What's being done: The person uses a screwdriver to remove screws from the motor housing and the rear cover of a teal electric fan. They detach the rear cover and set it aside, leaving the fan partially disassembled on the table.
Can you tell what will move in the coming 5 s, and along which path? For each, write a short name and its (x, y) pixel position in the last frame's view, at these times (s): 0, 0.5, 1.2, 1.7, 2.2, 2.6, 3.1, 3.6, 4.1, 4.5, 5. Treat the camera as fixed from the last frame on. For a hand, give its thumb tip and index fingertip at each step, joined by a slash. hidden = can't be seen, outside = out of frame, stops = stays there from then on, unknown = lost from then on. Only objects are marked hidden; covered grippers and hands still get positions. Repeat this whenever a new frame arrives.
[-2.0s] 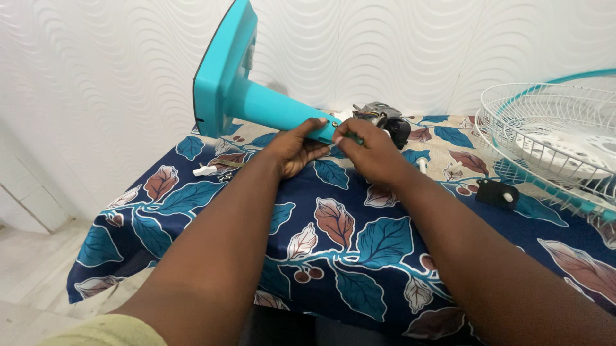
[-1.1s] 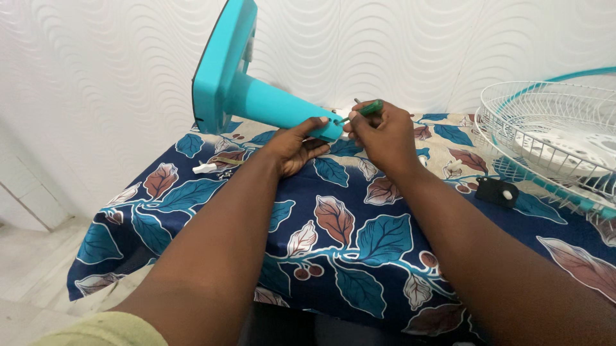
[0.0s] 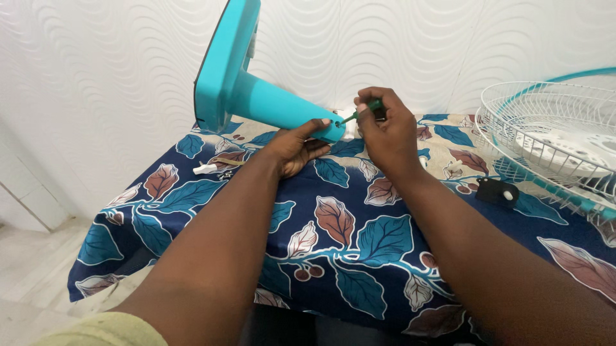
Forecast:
green screwdriver: (364, 111) (360, 113) (364, 108) (369, 110) (363, 128) (350, 140) (367, 122) (370, 117) (369, 116) (348, 142) (329, 165)
left hand: (328, 122)/(331, 120) (327, 123)/(330, 123) (326, 120)/(329, 122) (326, 117)/(330, 121) (319, 108)/(325, 124) (324, 118)/(329, 123) (333, 129)/(334, 122) (331, 124)/(329, 121) stops
right hand: (357, 106)/(358, 92) (364, 102)/(373, 84) (367, 102)/(379, 83) (376, 90)/(379, 84) (345, 132)/(352, 113) (335, 148)/(340, 121) (351, 114)/(355, 118) (363, 96)/(374, 102) (357, 105)/(365, 95) (333, 143)/(335, 134) (317, 179)/(320, 164)

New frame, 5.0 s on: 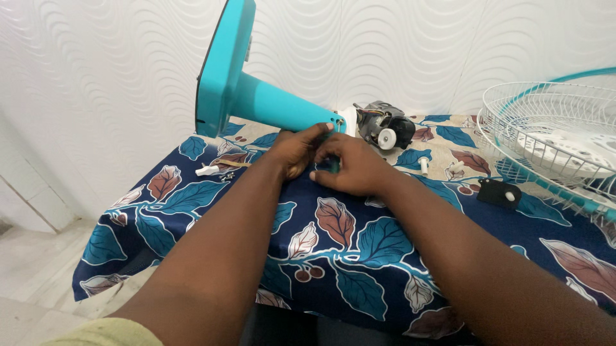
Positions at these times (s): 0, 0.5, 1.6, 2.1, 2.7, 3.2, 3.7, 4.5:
teal fan stand with black base plate: (245, 88) (250, 85) (254, 85) (235, 96) (253, 84) (256, 97) stops
left hand: (327, 126)/(329, 126) (331, 128)/(330, 123) (333, 131)/(331, 125) (319, 119)/(320, 121) (321, 97)/(321, 109) (319, 111)/(314, 138) (337, 142)/(315, 134) (252, 130)/(240, 135)
right hand: (318, 179)/(321, 164) (343, 127)/(349, 115) (361, 120)/(367, 116) (348, 144)/(356, 133) (349, 138)/(360, 127) (354, 125)/(362, 116) (354, 122)/(362, 112) (346, 139)/(355, 133)

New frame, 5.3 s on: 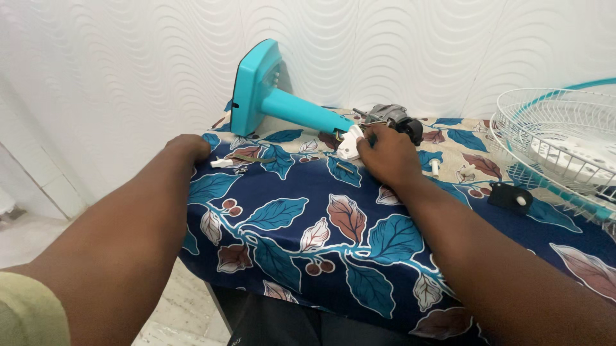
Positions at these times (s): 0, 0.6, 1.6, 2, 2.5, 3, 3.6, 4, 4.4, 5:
teal fan stand with black base plate: (272, 99) (272, 99) (272, 99) (272, 99) (272, 99) (272, 93) (268, 89) (264, 79) (284, 71) (356, 65)
green screwdriver: hidden hidden hidden hidden hidden hidden hidden hidden (390, 168) (373, 154)
fan motor with white bracket: (388, 122) (387, 120) (394, 118) (395, 119) (400, 119) (404, 117) stops
left hand: (202, 148)/(198, 159) (199, 153)/(193, 161) (323, 94)/(319, 74) (353, 117)/(353, 108) (340, 129)/(335, 128) (311, 103)/(286, 117) (295, 96)/(256, 110) (288, 90)/(263, 107) (316, 100)/(298, 91) (336, 127)/(338, 107)
right hand: (359, 140)/(367, 138) (360, 141)/(367, 139) (367, 132)/(376, 140) (366, 132)/(376, 140) (373, 131)/(383, 140) (378, 129)/(388, 140) (378, 131)/(389, 142) (379, 130)/(389, 141) (377, 128)/(385, 131) (364, 121)/(355, 118)

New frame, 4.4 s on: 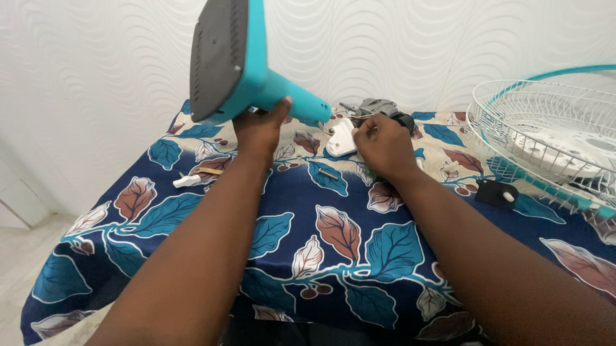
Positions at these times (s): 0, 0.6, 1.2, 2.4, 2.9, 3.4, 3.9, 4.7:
teal fan stand with black base plate: (248, 72) (330, 66) (316, 84) (308, 101) stops
green screwdriver: (370, 171) (353, 160) (364, 163) hidden hidden hidden hidden hidden
left hand: (288, 102)/(267, 91) (311, 129)/(311, 107) (258, 132)/(250, 119) (247, 100)/(277, 110) (250, 101)/(278, 115) (248, 99)/(280, 116) (248, 98)/(279, 115) (272, 102)/(281, 116)
right hand: (354, 130)/(363, 132) (342, 126)/(331, 121) (343, 128)/(335, 130) (357, 128)/(359, 156) (353, 127)/(359, 149) (362, 129)/(365, 147) (361, 128)/(363, 147) (364, 124)/(369, 144)

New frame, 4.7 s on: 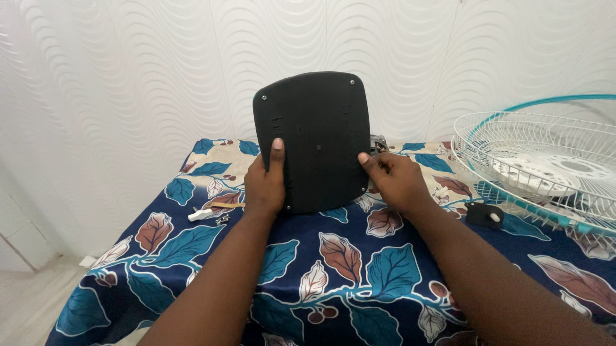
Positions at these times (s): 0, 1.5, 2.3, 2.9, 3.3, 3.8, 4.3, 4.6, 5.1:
green screwdriver: hidden (376, 181) (376, 179) (385, 184) (386, 177) (389, 173) (391, 198) stops
left hand: (278, 141)/(285, 151) (294, 143)/(283, 148) (291, 142)/(282, 147) (292, 140)/(280, 146) (290, 143)/(282, 150) (290, 142)/(282, 154) (295, 146)/(290, 152) stops
right hand: (362, 156)/(368, 174) (375, 176)/(373, 169) (374, 159)/(385, 156) (380, 168)/(378, 163) (373, 185)/(380, 186) (376, 167)/(384, 194) (385, 200)/(394, 197) stops

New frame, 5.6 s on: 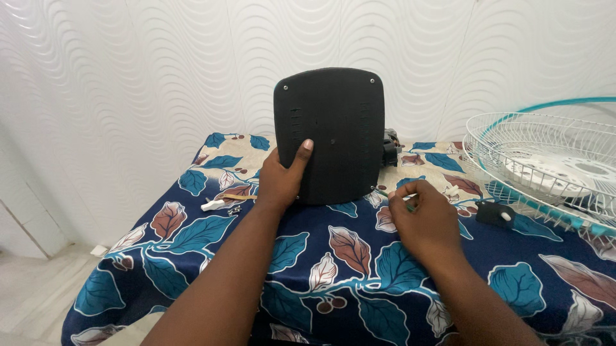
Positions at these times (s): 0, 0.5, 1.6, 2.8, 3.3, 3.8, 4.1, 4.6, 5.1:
right hand: (392, 198)/(400, 196) (389, 200)/(395, 199) (388, 200)/(394, 199) (393, 199)/(396, 199) (390, 193)/(398, 201) (385, 198)/(395, 194) (387, 193)/(395, 199) (386, 200)/(392, 195) (390, 201)/(397, 181)

